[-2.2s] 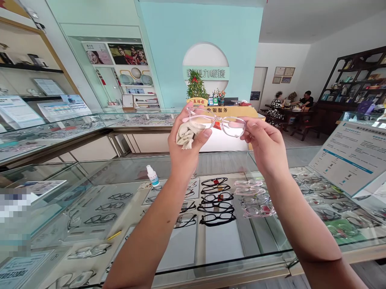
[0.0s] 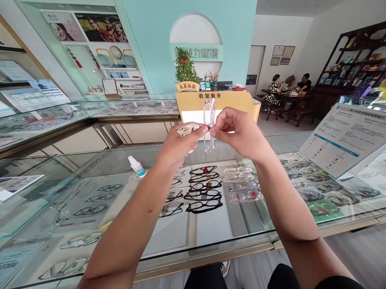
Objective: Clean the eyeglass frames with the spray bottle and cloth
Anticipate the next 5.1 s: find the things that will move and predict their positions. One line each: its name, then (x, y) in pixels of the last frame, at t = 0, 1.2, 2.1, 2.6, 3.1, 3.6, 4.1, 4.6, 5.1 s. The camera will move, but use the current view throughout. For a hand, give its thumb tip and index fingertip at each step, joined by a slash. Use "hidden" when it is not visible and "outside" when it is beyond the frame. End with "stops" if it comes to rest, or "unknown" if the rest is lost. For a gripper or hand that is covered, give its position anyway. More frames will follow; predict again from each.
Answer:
clear pink eyeglasses: (210, 126) (221, 129) (237, 162) (239, 167) stops
beige cleaning cloth: (187, 129) (206, 139) (241, 156) (211, 189) (134, 209) (109, 211) (89, 213) (104, 214) (93, 219)
left hand: (213, 127)/(205, 130) (215, 135)/(215, 136) (236, 165)/(235, 159) (207, 193)/(204, 194) (153, 211)/(139, 209) unknown
right hand: (209, 134)/(219, 129) (227, 136)/(231, 133) (261, 148)/(257, 146) (264, 151)/(260, 146) (262, 153)/(259, 149) (260, 155)/(258, 151) stops

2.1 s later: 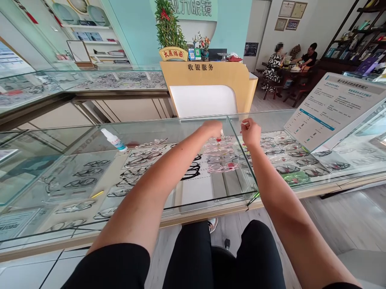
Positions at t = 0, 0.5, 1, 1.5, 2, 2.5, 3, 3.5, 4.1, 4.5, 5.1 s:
beige cleaning cloth: (221, 132) (183, 161) (102, 179) (80, 182) (60, 184) (80, 185) (67, 190) stops
black eyeglasses: (188, 174) (188, 174) (188, 174) (188, 174) (188, 174) (188, 174) (188, 174) (185, 154) (172, 131) (178, 133) (178, 133)
left hand: (218, 142)/(218, 136) (183, 166)/(180, 167) (127, 182)/(114, 180) unknown
right hand: (243, 125)/(241, 124) (246, 128)/(244, 123) (244, 131)/(242, 126) (242, 132)/(240, 128) (242, 132)/(240, 129) (241, 132)/(238, 129) (241, 131)/(238, 128) (240, 131)/(238, 127) (181, 135)/(184, 137) (181, 141)/(184, 143) (189, 135)/(191, 135)

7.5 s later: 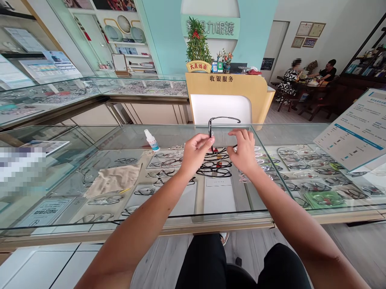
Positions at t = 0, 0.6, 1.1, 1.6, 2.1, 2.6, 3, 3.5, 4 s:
black eyeglasses: (213, 134) (216, 136) (218, 138) (229, 134) (231, 132) (228, 133) (219, 138) (213, 142) (212, 144)
small white spray bottle: (152, 140) (152, 140) (152, 140) (154, 136) (155, 131) (157, 125) (193, 140) (197, 140) (197, 140)
left hand: (215, 138)/(213, 140) (220, 144)/(214, 143) (222, 147)/(213, 143) (161, 125)/(158, 123) unknown
right hand: (230, 147)/(227, 136) (216, 150)/(212, 143) (219, 152)/(213, 143) (224, 143)/(225, 138) (229, 138)/(228, 136) (228, 139)/(225, 137) (220, 147)/(215, 144) (215, 151)/(210, 149) (215, 152)/(209, 151)

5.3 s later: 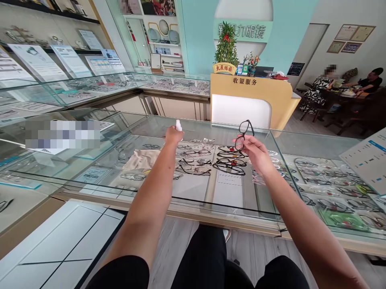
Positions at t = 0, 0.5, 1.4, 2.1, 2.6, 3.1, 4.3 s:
beige cleaning cloth: (142, 160) (142, 160) (149, 162) (149, 161) (138, 158) (120, 159) (240, 145)
black eyeglasses: (242, 135) (243, 135) (246, 135) (246, 135) (245, 136) (246, 136) (261, 128)
left hand: (186, 132)/(181, 127) (184, 133)/(171, 124) (134, 170)/(136, 171) (133, 166)/(134, 167) (122, 146)/(127, 146) (117, 118)/(118, 123) (247, 123)/(232, 122)
right hand: (243, 140)/(239, 140) (244, 142)/(240, 140) (246, 141)/(242, 140) (245, 141)/(242, 139) (245, 142)/(242, 140) (244, 142)/(243, 142) (266, 135)/(255, 131)

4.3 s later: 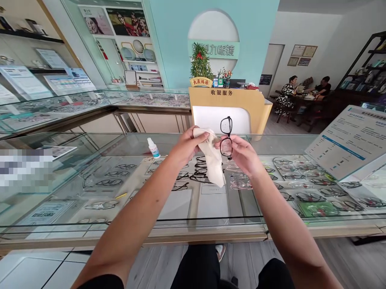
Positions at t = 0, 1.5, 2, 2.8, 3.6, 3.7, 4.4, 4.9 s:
beige cleaning cloth: (211, 155) (212, 159) (206, 155) (210, 157) (221, 142) (222, 143) (225, 143) (225, 144)
black eyeglasses: (226, 137) (236, 133) (217, 149) (215, 147) (212, 150) (213, 150) (216, 150) (216, 150)
left hand: (214, 134)/(203, 134) (215, 141)/(215, 148) (212, 141)/(203, 142) (216, 143)/(201, 152) (216, 146)/(210, 147) (216, 147)/(209, 148) (216, 146)/(216, 148) (216, 145)/(214, 150)
right hand: (230, 144)/(222, 141) (239, 137)/(233, 136) (220, 154)/(216, 153) (215, 155)/(213, 155) (215, 155)/(210, 158) (215, 153)/(210, 159) (219, 151)/(215, 155) (218, 150)/(213, 158)

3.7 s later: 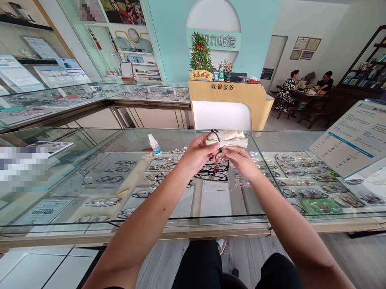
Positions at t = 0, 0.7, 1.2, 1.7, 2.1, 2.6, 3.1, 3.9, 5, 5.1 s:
beige cleaning cloth: (227, 139) (230, 140) (230, 140) (229, 143) (228, 144) (227, 144) (227, 141) (226, 144) stops
left hand: (223, 144)/(214, 145) (223, 142)/(222, 144) (223, 142)/(219, 147) (226, 146)/(220, 149) (224, 145)/(219, 149) (222, 144)/(216, 143) (216, 137)/(217, 140) (227, 145)/(217, 147) (216, 136)/(214, 146) (216, 136)/(215, 146)

